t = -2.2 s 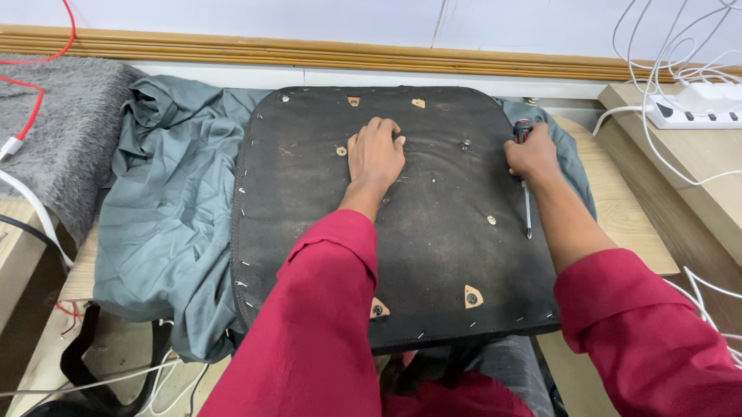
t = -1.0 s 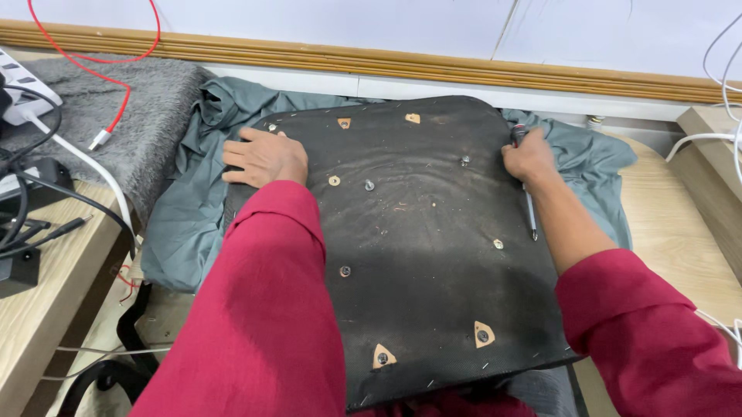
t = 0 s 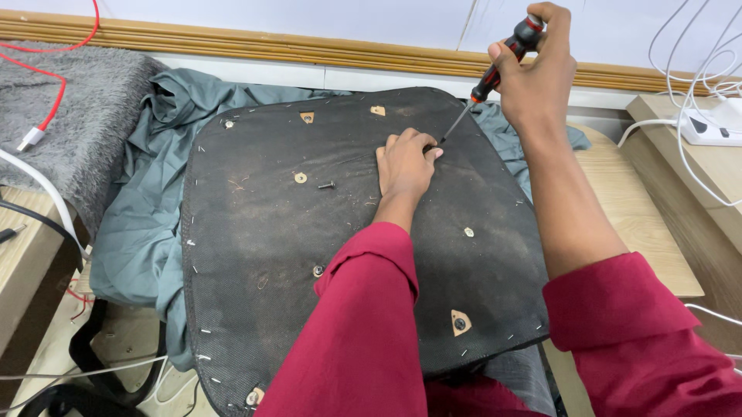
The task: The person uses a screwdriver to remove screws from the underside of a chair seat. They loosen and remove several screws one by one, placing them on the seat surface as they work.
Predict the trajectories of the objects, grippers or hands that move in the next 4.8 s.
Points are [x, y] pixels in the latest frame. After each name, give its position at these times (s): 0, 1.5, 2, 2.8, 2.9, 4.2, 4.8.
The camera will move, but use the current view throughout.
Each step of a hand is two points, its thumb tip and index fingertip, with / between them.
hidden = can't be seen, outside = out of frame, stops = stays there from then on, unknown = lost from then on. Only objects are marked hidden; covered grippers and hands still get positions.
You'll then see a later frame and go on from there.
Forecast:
red and black screwdriver: [486, 85] [464, 94] [471, 95] [473, 88] [473, 89] [468, 91] [464, 88]
right hand: [494, 49]/[529, 12] [476, 69]/[493, 20] [482, 65]/[509, 25] [486, 65]/[506, 14] [477, 69]/[507, 23] [475, 57]/[500, 19] [470, 62]/[497, 17]

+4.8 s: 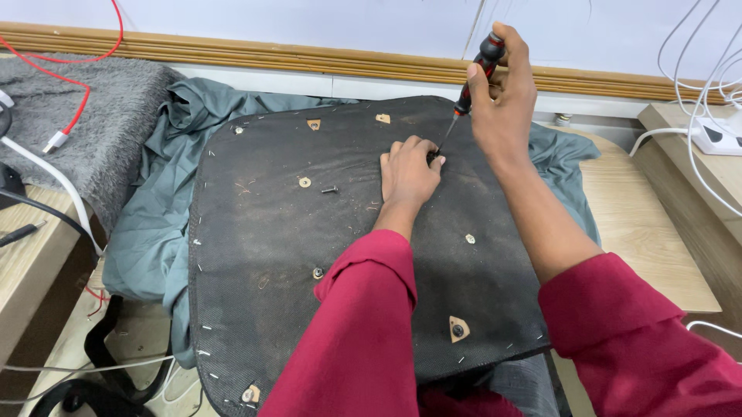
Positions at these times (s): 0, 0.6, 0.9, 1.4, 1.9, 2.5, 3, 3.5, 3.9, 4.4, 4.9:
right hand: [471, 71]/[497, 28] [468, 74]/[499, 38] [483, 70]/[515, 38] [490, 68]/[515, 30] [470, 69]/[497, 27] [476, 74]/[510, 35] [482, 88]/[514, 48] [462, 98]/[494, 42] [457, 96]/[485, 41] [451, 95]/[488, 33] [458, 99]/[485, 34]

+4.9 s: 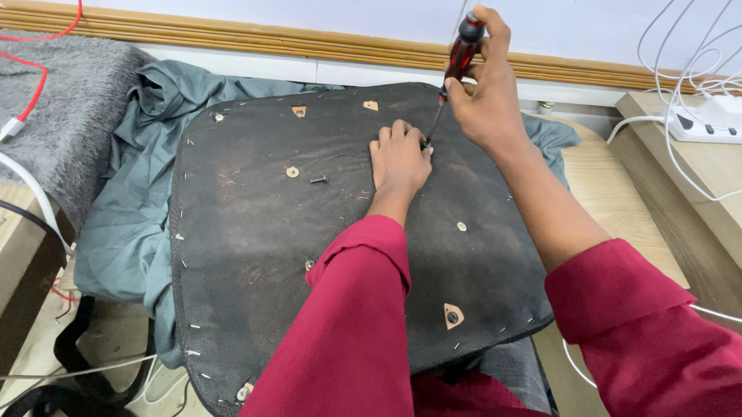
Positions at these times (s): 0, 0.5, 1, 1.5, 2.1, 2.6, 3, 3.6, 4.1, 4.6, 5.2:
red and black screwdriver: [448, 83] [450, 88] [448, 86] [457, 87] [456, 87] [449, 88] [453, 86] [478, 171] [476, 176] stops
right hand: [454, 84]/[484, 16] [442, 78]/[481, 12] [450, 81]/[476, 9] [454, 75]/[488, 12] [456, 81]/[492, 7] [444, 82]/[482, 17] [455, 81]/[492, 11] [463, 130]/[484, 101] [458, 144]/[475, 117] stops

